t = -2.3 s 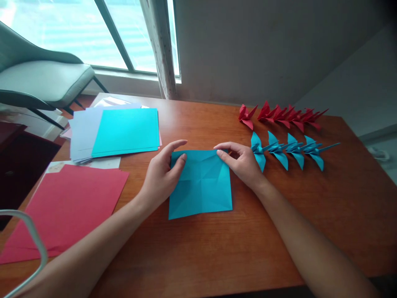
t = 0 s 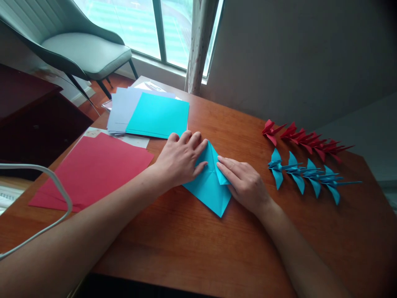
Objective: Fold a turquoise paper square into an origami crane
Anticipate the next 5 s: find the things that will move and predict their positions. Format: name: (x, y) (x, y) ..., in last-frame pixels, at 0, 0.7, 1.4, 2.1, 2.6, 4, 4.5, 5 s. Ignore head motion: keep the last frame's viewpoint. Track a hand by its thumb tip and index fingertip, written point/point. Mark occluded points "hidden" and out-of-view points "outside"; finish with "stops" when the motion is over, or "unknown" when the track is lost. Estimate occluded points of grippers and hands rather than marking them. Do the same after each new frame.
left hand: (207, 162)/(208, 142) (207, 162)/(209, 143) (207, 162)/(208, 141) (214, 176)/(215, 159) (212, 179)/(214, 159) stops
right hand: (227, 177)/(215, 164) (223, 181)/(209, 175) (224, 181)/(212, 174) (222, 181)/(213, 174) (222, 182)/(213, 173) (217, 156)/(222, 159) (209, 140)/(212, 143) (210, 141)/(217, 145)

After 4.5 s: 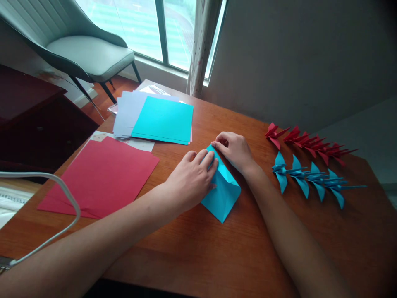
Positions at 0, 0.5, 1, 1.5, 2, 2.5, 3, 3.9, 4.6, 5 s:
left hand: (216, 182)/(218, 160) (216, 182)/(219, 160) (217, 183)/(219, 161) (216, 182)/(219, 160) (215, 184)/(219, 162) (214, 177)/(217, 148) (216, 180)/(219, 158) (213, 162)/(209, 163) (212, 170)/(220, 153) (214, 172)/(224, 161)
right hand: (213, 143)/(216, 146) (215, 144)/(221, 148) (222, 162)/(229, 159) (211, 138)/(220, 143) (223, 162)/(232, 159) (227, 176)/(226, 153) (236, 168)/(227, 159) (223, 171)/(223, 158) (229, 168)/(227, 156) (229, 167)/(227, 156)

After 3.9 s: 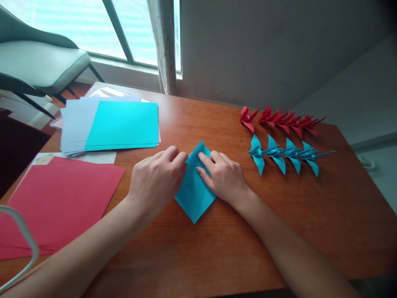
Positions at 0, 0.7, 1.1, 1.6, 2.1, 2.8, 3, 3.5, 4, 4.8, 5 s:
left hand: (183, 162)/(181, 163) (185, 170)/(192, 150) (187, 172)/(197, 157) (190, 175)/(200, 160) (188, 181)/(199, 163) (188, 188)/(201, 169) (188, 189)/(202, 171) (191, 190)/(203, 172) stops
right hand: (198, 168)/(198, 155) (204, 164)/(202, 151) (204, 163)/(202, 151) (205, 162)/(202, 144) (204, 164)/(200, 147) (203, 165)/(199, 151) (203, 165)/(200, 152) (205, 165)/(200, 153) stops

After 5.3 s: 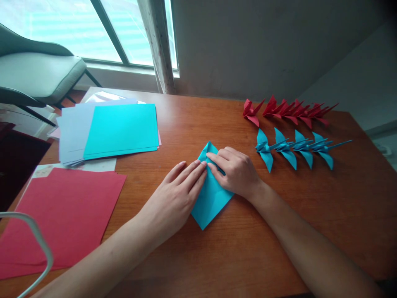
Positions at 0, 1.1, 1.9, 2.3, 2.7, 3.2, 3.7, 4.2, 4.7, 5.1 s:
right hand: (210, 164)/(207, 157) (210, 160)/(205, 147) (210, 158)/(208, 144) (210, 158)/(208, 144) (210, 159)/(206, 146) (208, 166)/(197, 160) (208, 164)/(199, 157) (215, 156)/(206, 144) (216, 151)/(212, 136) (208, 165)/(199, 158)

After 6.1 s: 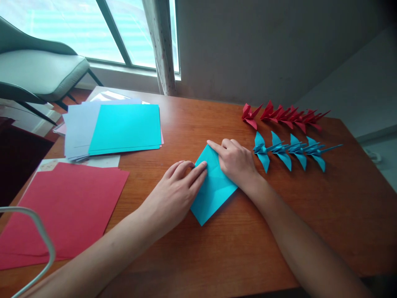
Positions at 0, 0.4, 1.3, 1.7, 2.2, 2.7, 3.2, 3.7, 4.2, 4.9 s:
creased turquoise paper square: (209, 182) (209, 182) (209, 182) (209, 181) (205, 189) (194, 187) stops
left hand: (195, 189)/(207, 172) (195, 189)/(207, 172) (194, 189)/(208, 172) (195, 189)/(208, 173) (187, 172)/(193, 165) (181, 160)/(176, 138) (187, 173)/(188, 166) (187, 174)/(189, 157) stops
right hand: (220, 152)/(208, 141) (215, 156)/(204, 147) (212, 160)/(197, 160) (223, 149)/(213, 138) (224, 152)/(209, 144) (210, 161)/(205, 155) (211, 160)/(206, 156) (212, 169)/(207, 156) (216, 168)/(214, 167) (212, 178)/(200, 169)

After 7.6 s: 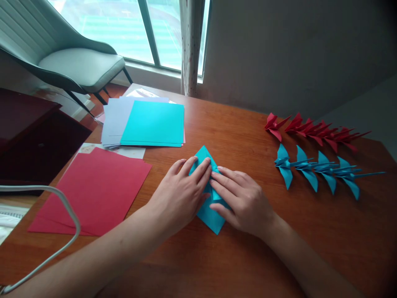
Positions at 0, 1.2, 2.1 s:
right hand: (213, 205)/(209, 184) (207, 145)/(209, 147) (222, 189)/(211, 182)

